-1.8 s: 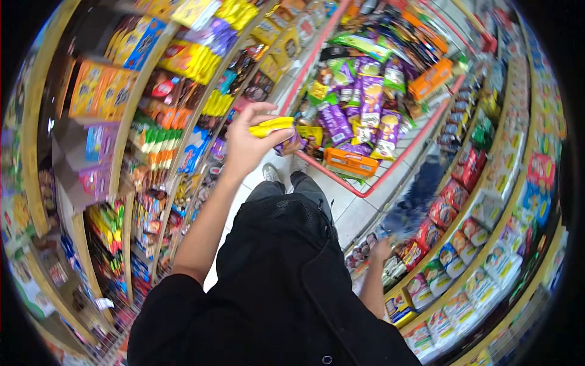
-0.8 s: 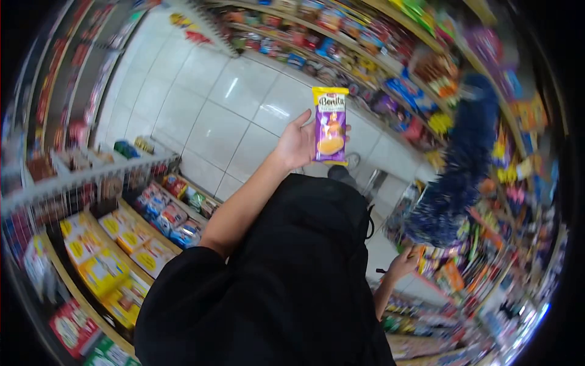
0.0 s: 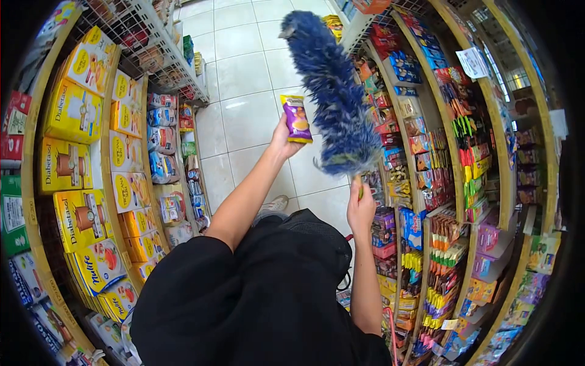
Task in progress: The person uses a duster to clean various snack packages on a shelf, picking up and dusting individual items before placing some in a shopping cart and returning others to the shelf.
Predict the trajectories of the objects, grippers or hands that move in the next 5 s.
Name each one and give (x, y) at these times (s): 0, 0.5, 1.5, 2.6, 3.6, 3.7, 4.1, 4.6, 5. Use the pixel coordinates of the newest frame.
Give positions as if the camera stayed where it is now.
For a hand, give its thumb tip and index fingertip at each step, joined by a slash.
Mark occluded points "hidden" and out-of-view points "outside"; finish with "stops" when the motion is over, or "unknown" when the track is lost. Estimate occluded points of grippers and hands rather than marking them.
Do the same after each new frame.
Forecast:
blue feather duster: (335, 105) (353, 118) (371, 127) (363, 137) (357, 139) (359, 139) (367, 142) (349, 146) (373, 151)
purple and yellow Bonita packet: (296, 119) (321, 126) (339, 170) (317, 150) (328, 160) (323, 154) (333, 163) (338, 169) (341, 173)
left hand: (287, 112)/(306, 113) (315, 117)/(332, 121) (340, 155)/(344, 164) (310, 135)/(327, 148) (322, 140)/(336, 152) (314, 135)/(329, 147) (332, 143)/(343, 155) (331, 138)/(344, 144) (339, 156)/(350, 161)
right hand: (355, 182)/(356, 189) (365, 199)/(365, 206) (376, 195)/(377, 203) (373, 222)/(374, 225) (366, 221)/(369, 226) (366, 222)/(368, 227) (368, 225)/(368, 231) (360, 227)/(365, 231) (369, 226)/(368, 232)

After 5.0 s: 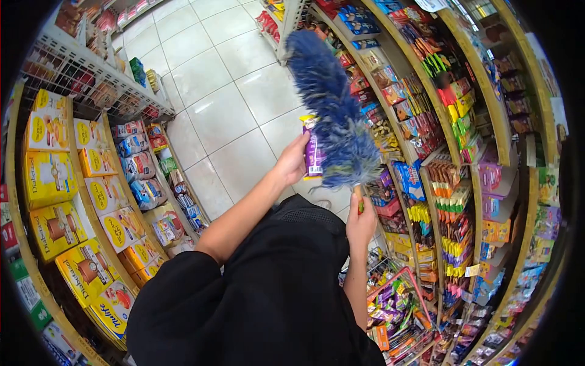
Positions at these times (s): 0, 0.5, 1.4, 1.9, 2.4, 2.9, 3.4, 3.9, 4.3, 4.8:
blue feather duster: (335, 117) (341, 111) (348, 119) (359, 119) (376, 153) (400, 289) (417, 287) stops
purple and yellow Bonita packet: (313, 148) (325, 111) (330, 140) (327, 119) (368, 151) (394, 200) (442, 219) (504, 209) (523, 118) (521, 127)
left hand: (304, 131)/(318, 133) (326, 102)/(344, 106) (328, 117)/(347, 122) (322, 113)/(333, 118) (355, 137)/(364, 148) (388, 188)/(384, 190) (435, 221)/(430, 213) (493, 211)/(503, 205) (522, 119)/(527, 115) (534, 127)/(534, 124)
right hand: (357, 197)/(358, 202) (356, 199)/(353, 205) (367, 212)/(366, 215) (368, 212)/(368, 214) (381, 233)/(382, 238) (369, 321)/(369, 325) (416, 312)/(417, 320) (491, 211)/(502, 205) (522, 134)/(530, 132) (514, 131)/(515, 132)

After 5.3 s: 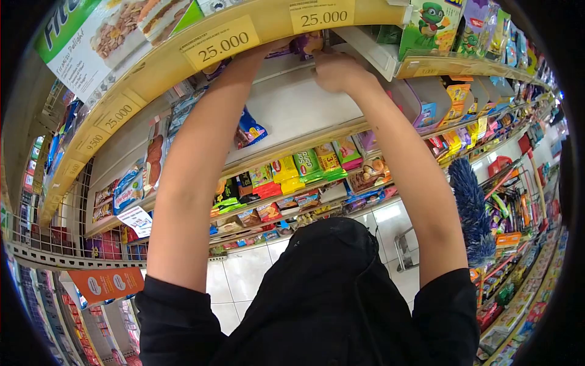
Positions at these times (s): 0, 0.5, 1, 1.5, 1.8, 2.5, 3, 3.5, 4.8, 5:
blue feather duster: (473, 218) (473, 218) (466, 224) (506, 266) (459, 325) (440, 323) (526, 271) (410, 228) outside (287, 364)
purple and yellow Bonita packet: (308, 45) (387, 55) hidden hidden hidden hidden hidden hidden hidden hidden
purple and yellow Bonita packet: (495, 235) (495, 235) (495, 235) (495, 235) (495, 235) (494, 233) (447, 249) (309, 345) outside outside
left hand: (327, 33)/(317, 17) (347, 154)/(355, 143) (370, 238)/(364, 236) (480, 212)/(472, 220) (497, 237)/(488, 229) (496, 227)/(491, 224) (437, 263)/(440, 236) (293, 338)/(299, 324) (273, 364)/(277, 352) (275, 365)/(279, 354)
right hand: (318, 69)/(318, 57) (449, 192)/(445, 184) (484, 274)/(490, 269) (492, 303)/(491, 306) (434, 335)/(427, 339) (424, 339)/(416, 345) (499, 300)/(495, 304) (443, 298)/(443, 296) outside outside/(332, 361)

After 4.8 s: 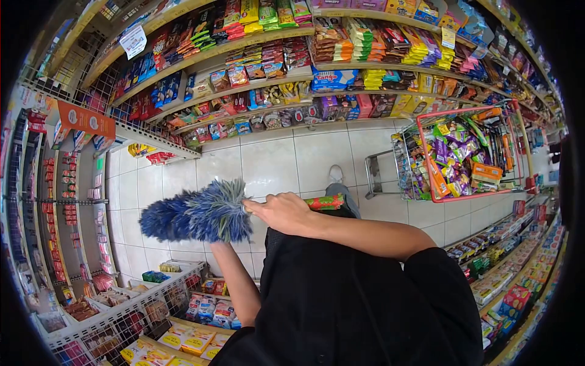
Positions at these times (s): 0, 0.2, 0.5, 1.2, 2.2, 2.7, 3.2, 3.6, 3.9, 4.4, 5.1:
blue feather duster: (210, 214) (206, 196) (206, 207) (193, 199) (190, 225) (187, 217) (190, 177) (195, 225) (204, 197) (180, 230) (195, 209)
purple and yellow Bonita packet: (223, 219) (221, 224) (221, 226) (221, 230) (210, 236) (204, 239) (221, 229) (221, 245) (222, 239) (220, 236) (218, 232)
left hand: (194, 201)/(203, 186) (197, 206)/(205, 193) (194, 206)/(203, 194) (207, 210)/(213, 204) (183, 219)/(187, 204) (181, 232)/(185, 212) (203, 227)/(210, 214) (206, 229)/(211, 225) (218, 237)/(223, 230) (203, 227)/(209, 218) (229, 235)/(209, 222)
right hand: (259, 211)/(248, 200) (257, 200)/(251, 189) (262, 203)/(255, 193) (255, 196)/(248, 187) (251, 224)/(244, 210) (253, 217)/(246, 205) (253, 189)/(251, 177) (250, 214)/(246, 205) (255, 195)/(252, 185) (238, 228)/(235, 216) (255, 205)/(256, 196)

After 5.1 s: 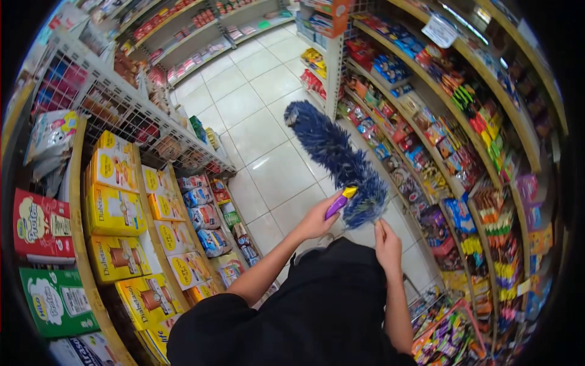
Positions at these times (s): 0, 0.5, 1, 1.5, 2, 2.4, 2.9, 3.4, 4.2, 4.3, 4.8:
blue feather duster: (342, 167) (352, 149) (347, 158) (341, 153) (351, 152) (363, 154) (383, 167) (441, 258) (458, 322) (459, 323) (467, 321)
purple and yellow Bonita packet: (339, 203) (341, 188) (328, 176) (326, 161) (340, 199) (339, 182) (363, 196) (392, 243) (461, 237) (473, 237) (494, 235)
left hand: (339, 213)/(341, 189) (346, 197)/(348, 186) (328, 171)/(334, 164) (322, 152)/(327, 145) (343, 183)/(358, 187) (331, 169)/(344, 170) (367, 180)/(380, 186) (399, 238)/(396, 245) (467, 232)/(463, 238) (478, 232)/(475, 238) (498, 228)/(498, 224)
right hand: (380, 226)/(382, 219) (382, 224)/(387, 215) (379, 230)/(383, 222) (374, 236)/(378, 226) (379, 236)/(382, 226) (385, 241)/(390, 231) (405, 256)/(411, 246) (428, 317)/(432, 315) (434, 353)/(430, 359) (437, 354)/(435, 359) (492, 266)/(499, 259)

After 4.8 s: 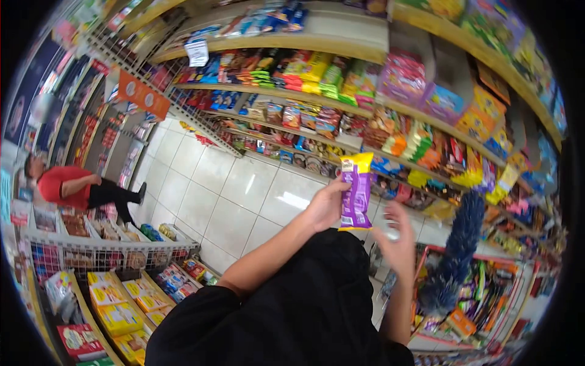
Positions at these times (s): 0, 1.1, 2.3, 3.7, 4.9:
purple and yellow Bonita packet: (356, 192) (265, 110) (360, 6) (379, 12) (377, 4)
left hand: (349, 183)/(358, 173) (242, 75)/(262, 77) outside outside (311, 151)/(319, 154)
right hand: (381, 227)/(394, 208) (244, 119)/(259, 110) (341, 3)/outside (366, 17)/(372, 10) (318, 261)/(307, 261)

